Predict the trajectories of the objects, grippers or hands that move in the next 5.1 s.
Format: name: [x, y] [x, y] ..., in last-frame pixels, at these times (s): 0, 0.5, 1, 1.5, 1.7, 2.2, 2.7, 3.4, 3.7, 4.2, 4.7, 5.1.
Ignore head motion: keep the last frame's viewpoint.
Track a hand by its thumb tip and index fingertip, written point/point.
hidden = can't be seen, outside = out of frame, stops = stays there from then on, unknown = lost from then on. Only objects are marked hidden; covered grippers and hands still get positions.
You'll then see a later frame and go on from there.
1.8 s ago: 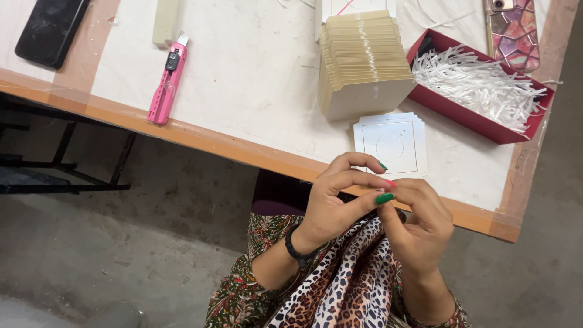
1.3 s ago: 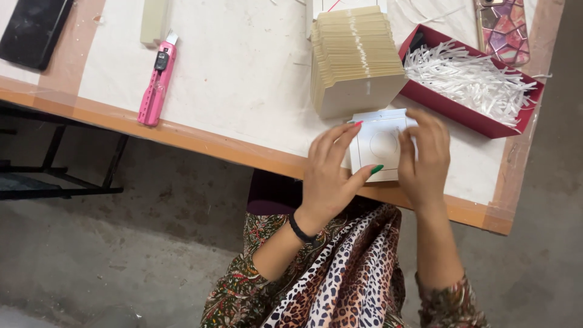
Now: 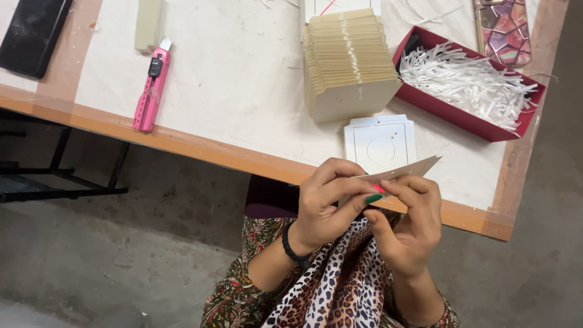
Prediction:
cream die-cut card: [399, 171] [395, 181] [403, 175] [376, 148] [366, 150] [379, 166] [391, 174] [347, 165] [343, 163] [356, 97] [363, 100] [363, 100]
short white ribbon: hidden [402, 186] [399, 188] [397, 191] [386, 197] [375, 199] [373, 203] [370, 208] [365, 207] [362, 95] [378, 91] [378, 91]
left hand: [371, 194]/[370, 185] [369, 190]/[369, 179] [373, 200]/[379, 190] [385, 243]/[386, 203] [387, 202]/[378, 185] [368, 194]/[358, 189] [384, 201]/[377, 194] [369, 206]/[353, 200] [363, 205]/[349, 200] [363, 179]/[340, 142] [353, 174]/[339, 148] [359, 178]/[348, 152]
right hand: [370, 203]/[386, 186] [407, 191]/[409, 189] [408, 188]/[406, 193] [402, 196]/[401, 194] [394, 203]/[393, 199] [380, 204]/[381, 196] [395, 207]/[390, 208] [368, 216]/[376, 207] [369, 213]/[375, 204] [401, 80]/[406, 85] [418, 107]/[414, 67] [464, 82]/[462, 79]

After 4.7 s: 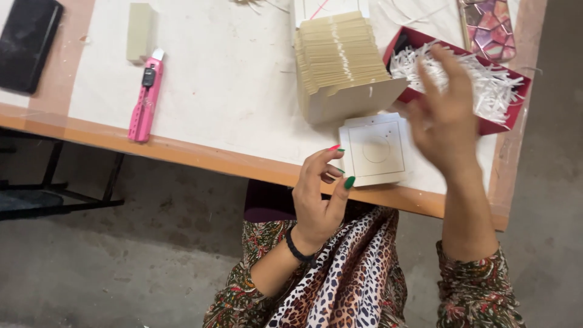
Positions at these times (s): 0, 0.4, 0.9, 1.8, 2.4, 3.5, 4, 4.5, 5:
cream die-cut card: [376, 149] [376, 149] [376, 149] [376, 149] [376, 149] [376, 149] [371, 158] [391, 158] [401, 174]
short white ribbon: hidden hidden [427, 124] [366, 185] [366, 192] [365, 193] [372, 133] [408, 160] hidden
left hand: [350, 177]/[336, 151] [356, 181]/[344, 155] [365, 186]/[364, 167] [358, 200]/[364, 194] [364, 203]/[366, 196] [362, 196]/[363, 192] [342, 174]/[346, 160] [367, 151]/[371, 132] [376, 200]/[377, 186]
right hand: [412, 110]/[408, 71] [457, 85]/[455, 82] [446, 125]/[445, 124] [384, 191]/[374, 187] [369, 198]/[369, 191] [360, 202]/[364, 195] [380, 134]/[380, 129] [406, 157]/[412, 153] [384, 192]/[392, 189]

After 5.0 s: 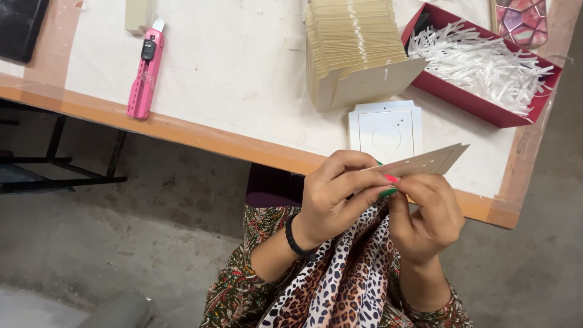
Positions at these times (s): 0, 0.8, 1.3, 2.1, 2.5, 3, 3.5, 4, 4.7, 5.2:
cream die-cut card: [419, 164] [427, 168] [418, 158] [387, 133] [410, 156] [387, 151] [379, 146] [367, 84] [374, 83] [374, 83]
short white ribbon: hidden hidden hidden hidden [386, 196] [394, 197] [390, 201] [385, 147] [379, 78] [379, 78]
short white ribbon: [355, 176] [355, 176] [355, 176] [355, 176] [355, 176] [355, 176] [355, 176] [355, 176] [364, 171] [374, 184]
left hand: [385, 189]/[387, 174] [377, 187]/[388, 177] [389, 197]/[401, 187] [395, 182]/[384, 174] [378, 191]/[370, 182] [387, 193]/[379, 182] [385, 195]/[372, 187] [330, 162]/[327, 152] [352, 178]/[346, 173] [363, 191]/[355, 182]
right hand: [393, 180]/[402, 177] [428, 180]/[427, 184] [428, 181]/[426, 185] [402, 198]/[403, 185] [399, 199]/[400, 196] [393, 211]/[398, 197] [387, 204]/[394, 195] [407, 65]/[411, 66] [440, 164]/[450, 147] [389, 175]/[386, 174]

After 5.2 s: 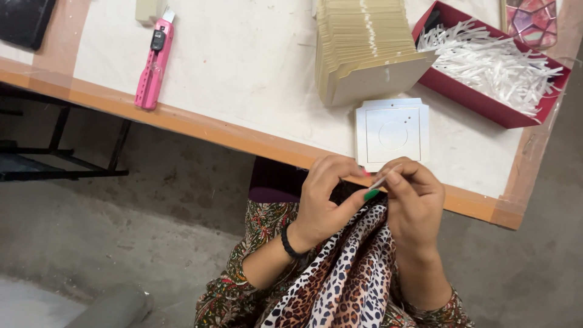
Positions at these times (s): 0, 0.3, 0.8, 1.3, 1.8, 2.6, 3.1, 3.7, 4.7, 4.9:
cream die-cut card: [393, 135] [393, 135] [393, 135] [393, 135] [393, 135] [393, 135] [393, 135] [392, 146] [413, 167] [417, 166]
short white ribbon: [378, 182] [388, 184] [393, 185] [387, 187] [381, 188] hidden hidden hidden hidden hidden
left hand: [366, 189]/[359, 180] [371, 196]/[382, 199] [388, 210]/[396, 212] [378, 198]/[380, 188] [371, 189]/[378, 178] [380, 194]/[381, 183] [382, 184]/[370, 144] [394, 141]/[397, 103] [382, 196]/[378, 187] [382, 195]/[381, 188]
right hand: [393, 174]/[390, 172] [398, 184]/[393, 185] [398, 194]/[394, 193] [378, 201]/[384, 188] [380, 195]/[384, 187] [381, 195]/[385, 187] [411, 138]/[414, 137] [417, 124]/[419, 127] [380, 207]/[395, 190] [401, 200]/[404, 193]

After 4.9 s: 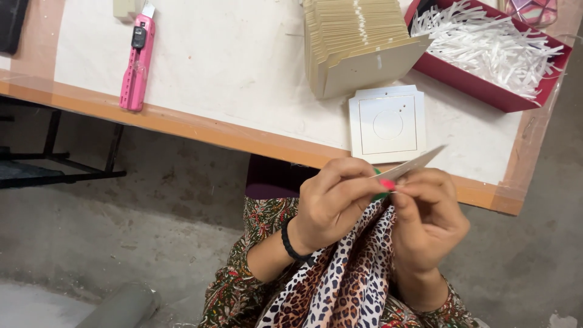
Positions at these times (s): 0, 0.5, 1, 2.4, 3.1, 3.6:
cream die-cut card: [408, 166] [412, 166] [407, 164] [382, 146] [390, 151] [361, 146]
short white ribbon: hidden hidden hidden [390, 195] [383, 194] [378, 203]
left hand: [378, 190]/[377, 183] [374, 192]/[381, 183] [371, 193]/[380, 186] [376, 194]/[364, 183] [380, 190]/[376, 184] [370, 196]/[356, 189]
right hand: [398, 194]/[402, 187] [409, 185]/[411, 184] [407, 185]/[410, 186] [399, 202]/[392, 188] [389, 198]/[389, 193] [373, 209]/[383, 195]

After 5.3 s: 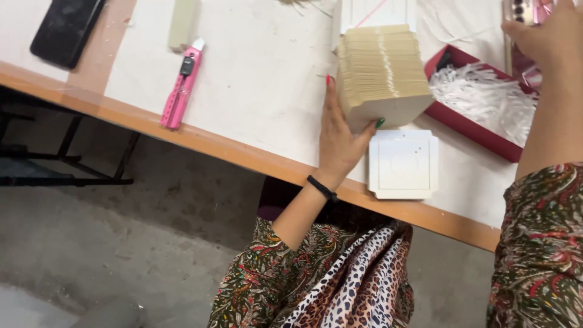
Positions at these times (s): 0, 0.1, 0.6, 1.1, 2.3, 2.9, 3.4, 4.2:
phone in pink patterned case: [527, 36] [526, 36] [523, 35] [519, 34] [523, 39] [520, 42] [518, 40] [534, 46]
left hand: [379, 122]/[326, 79] [380, 121]/[328, 77] [379, 123]/[328, 80] [375, 124]/[325, 82] [378, 127]/[323, 80] [381, 129]/[322, 83] [379, 130]/[319, 84] [352, 116]/[305, 83]
right hand: [508, 31]/[549, 9] [509, 32]/[545, 12] [510, 29]/[541, 1] [501, 27]/[521, 23] [506, 30]/[562, 3] [499, 36]/[561, 8] [501, 36]/[556, 10] [444, 81]/[448, 81]

